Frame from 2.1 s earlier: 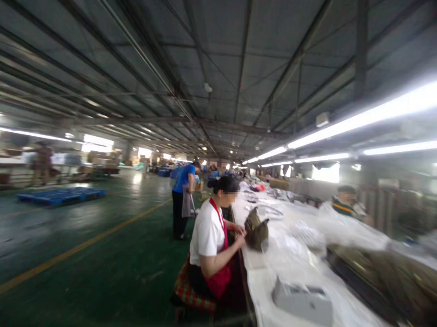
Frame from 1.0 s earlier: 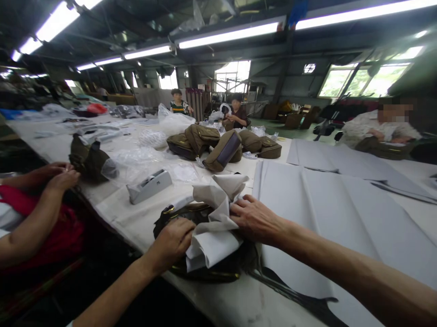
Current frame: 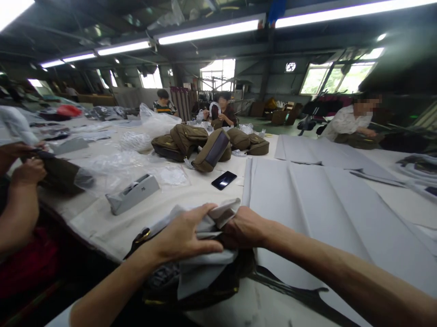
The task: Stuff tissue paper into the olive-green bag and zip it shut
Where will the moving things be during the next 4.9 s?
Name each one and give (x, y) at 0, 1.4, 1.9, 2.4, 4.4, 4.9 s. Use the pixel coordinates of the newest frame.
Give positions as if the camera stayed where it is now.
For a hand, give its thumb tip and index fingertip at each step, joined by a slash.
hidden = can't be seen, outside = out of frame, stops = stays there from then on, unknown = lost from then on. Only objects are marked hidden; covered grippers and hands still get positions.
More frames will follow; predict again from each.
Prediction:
olive-green zippered handbag: (198, 272) (189, 272) (192, 275) (187, 272) (189, 263) (188, 269)
crumpled white tissue paper: (207, 245) (207, 257) (208, 272) (202, 263) (203, 246) (204, 249)
left hand: (218, 242)/(218, 205) (203, 261)/(217, 243) (220, 252)/(222, 258) (213, 237)/(220, 239) unknown
right hand: (224, 237)/(221, 232) (236, 224)/(236, 221) (231, 232)/(231, 236) (229, 290)/(226, 260) (223, 258)/(227, 258) unknown

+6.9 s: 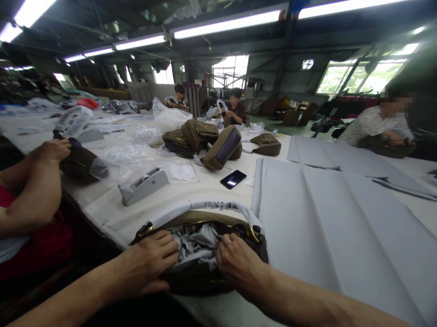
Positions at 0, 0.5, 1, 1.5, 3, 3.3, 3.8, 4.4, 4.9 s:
olive-green zippered handbag: (201, 256) (203, 244) (211, 248) (197, 238) (213, 276) (224, 291) (220, 279) (236, 282) (238, 302)
crumpled white tissue paper: (198, 247) (197, 226) (204, 226) (199, 220) (205, 248) (217, 256) (201, 247) (202, 233) (202, 256)
left hand: (178, 274)/(175, 263) (172, 254)/(168, 253) (138, 232)/(152, 219) (151, 233)/(141, 218) (220, 282)/(222, 288) (233, 296)/(232, 303) (208, 273)/(210, 278) (234, 257)/(230, 261) (262, 326)/(257, 288)
right hand: (223, 261)/(222, 255) (195, 265)/(196, 255) (167, 239)/(167, 229) (172, 235)/(167, 221) (271, 289)/(263, 283) (260, 258)/(265, 259) (230, 251)/(229, 251) (251, 263)/(254, 253) (278, 309)/(283, 311)

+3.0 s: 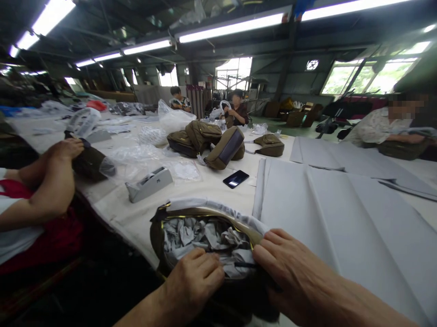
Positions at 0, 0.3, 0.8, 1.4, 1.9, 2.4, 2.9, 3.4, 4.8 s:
olive-green zippered handbag: (215, 265) (225, 279) (221, 269) (236, 272) (239, 290) (241, 286) (242, 279) (244, 277) (225, 274)
crumpled white tissue paper: (207, 240) (218, 247) (204, 239) (205, 226) (204, 247) (208, 245) (214, 241) (221, 239) (199, 242)
left hand: (221, 271)/(223, 277) (233, 284)/(232, 290) (210, 263)/(212, 267) (235, 249)/(231, 253) (261, 313)/(256, 278) (265, 282)/(259, 273) (286, 285)/(285, 280) (295, 288)/(296, 290) (272, 274)/(284, 261)
right hand: (270, 278)/(262, 272) (260, 249)/(264, 251) (231, 244)/(230, 244) (251, 254)/(254, 245) (277, 298)/(281, 300) (285, 262)/(289, 272) (295, 279)/(285, 273) (313, 298)/(310, 291) (297, 276)/(293, 273)

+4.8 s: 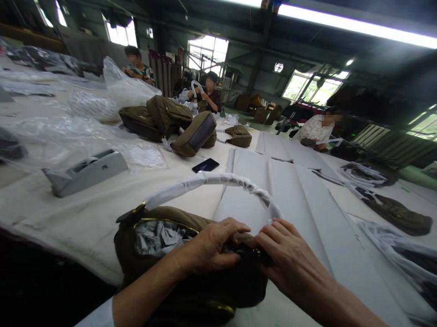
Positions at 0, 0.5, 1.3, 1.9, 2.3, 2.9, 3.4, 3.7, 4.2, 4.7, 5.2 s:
olive-green zippered handbag: (191, 268) (192, 265) (196, 256) (202, 264) (208, 269) (195, 272) (186, 251) (181, 250) (185, 241) (186, 246) (185, 249)
crumpled white tissue paper: (160, 238) (165, 244) (184, 238) (176, 243) (176, 245) (129, 257) (146, 216) (138, 210) (145, 202) (139, 224) hidden
left hand: (239, 258)/(251, 243) (249, 256)/(252, 255) (253, 255)/(252, 259) (247, 254)/(238, 269) (249, 251)/(248, 264) (183, 256)/(186, 265) (178, 235)/(179, 239) (165, 228)/(164, 231) (150, 218)/(149, 218) (115, 253)/(135, 200) (126, 242)/(133, 214)
right hand: (260, 255)/(258, 253) (267, 256)/(260, 258) (267, 247)/(259, 254) (260, 250)/(257, 258) (264, 256)/(263, 260) (261, 251)/(265, 253) (184, 246)/(183, 225) (185, 240)/(185, 239) (184, 234)/(186, 231) (163, 234)/(160, 231) (131, 229)/(114, 234)

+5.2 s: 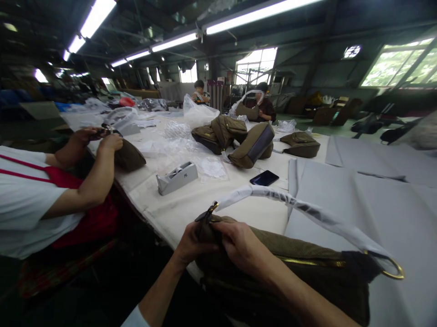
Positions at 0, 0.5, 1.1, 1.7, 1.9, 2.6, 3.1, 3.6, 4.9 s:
olive-green zippered handbag: (277, 277) (282, 276) (279, 277) (284, 272) (285, 272) (285, 274) (288, 283) (282, 283) (283, 287)
crumpled white tissue paper: hidden hidden (218, 234) (220, 237) (221, 238) (223, 242) (222, 235) (232, 252) hidden
left hand: (217, 248)/(217, 222) (214, 266)/(204, 208) (223, 266)/(217, 223) (224, 256)/(216, 211) (221, 268)/(210, 210) (218, 274)/(212, 213) (220, 247)/(218, 224) (217, 275)/(221, 229) (241, 264)/(248, 253)
right hand: (224, 238)/(212, 239) (222, 235)/(213, 231) (224, 222)/(219, 226) (216, 239)/(216, 233) (214, 234)/(220, 237) (219, 227)/(221, 233) (228, 249)/(223, 252) (251, 237)/(242, 231) (268, 260)/(258, 258)

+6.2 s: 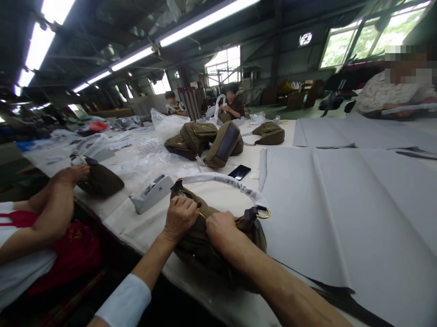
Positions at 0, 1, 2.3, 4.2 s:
olive-green zippered handbag: (218, 243) (208, 239) (203, 215) (190, 199)
left hand: (197, 206)/(194, 210) (188, 210)/(187, 212) (143, 212)/(166, 219) (114, 187)/(136, 179)
right hand: (208, 229)/(208, 229) (188, 233)/(191, 216) (256, 214)/(240, 219) (262, 160)/(246, 163)

